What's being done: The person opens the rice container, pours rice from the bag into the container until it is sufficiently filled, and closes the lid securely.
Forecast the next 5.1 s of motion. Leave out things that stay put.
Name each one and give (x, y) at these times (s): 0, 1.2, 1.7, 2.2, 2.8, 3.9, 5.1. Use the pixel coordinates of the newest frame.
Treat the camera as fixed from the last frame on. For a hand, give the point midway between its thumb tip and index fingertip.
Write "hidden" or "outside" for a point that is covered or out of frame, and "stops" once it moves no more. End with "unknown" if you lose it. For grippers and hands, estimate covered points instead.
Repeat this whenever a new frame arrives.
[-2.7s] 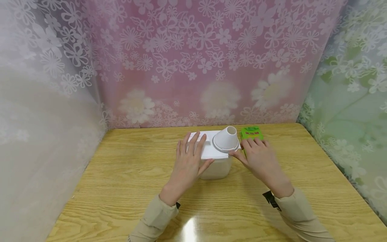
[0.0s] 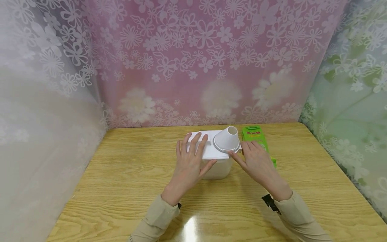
rice container with white lid and spout: (214, 154) (214, 154) (214, 154) (213, 154) (212, 152) (208, 148) (207, 144)
left hand: (215, 148) (212, 150) (203, 150) (202, 150) (201, 148) (198, 143) (198, 139)
right hand: (240, 153) (236, 149) (237, 148) (235, 149) (234, 149) (230, 144) (229, 140)

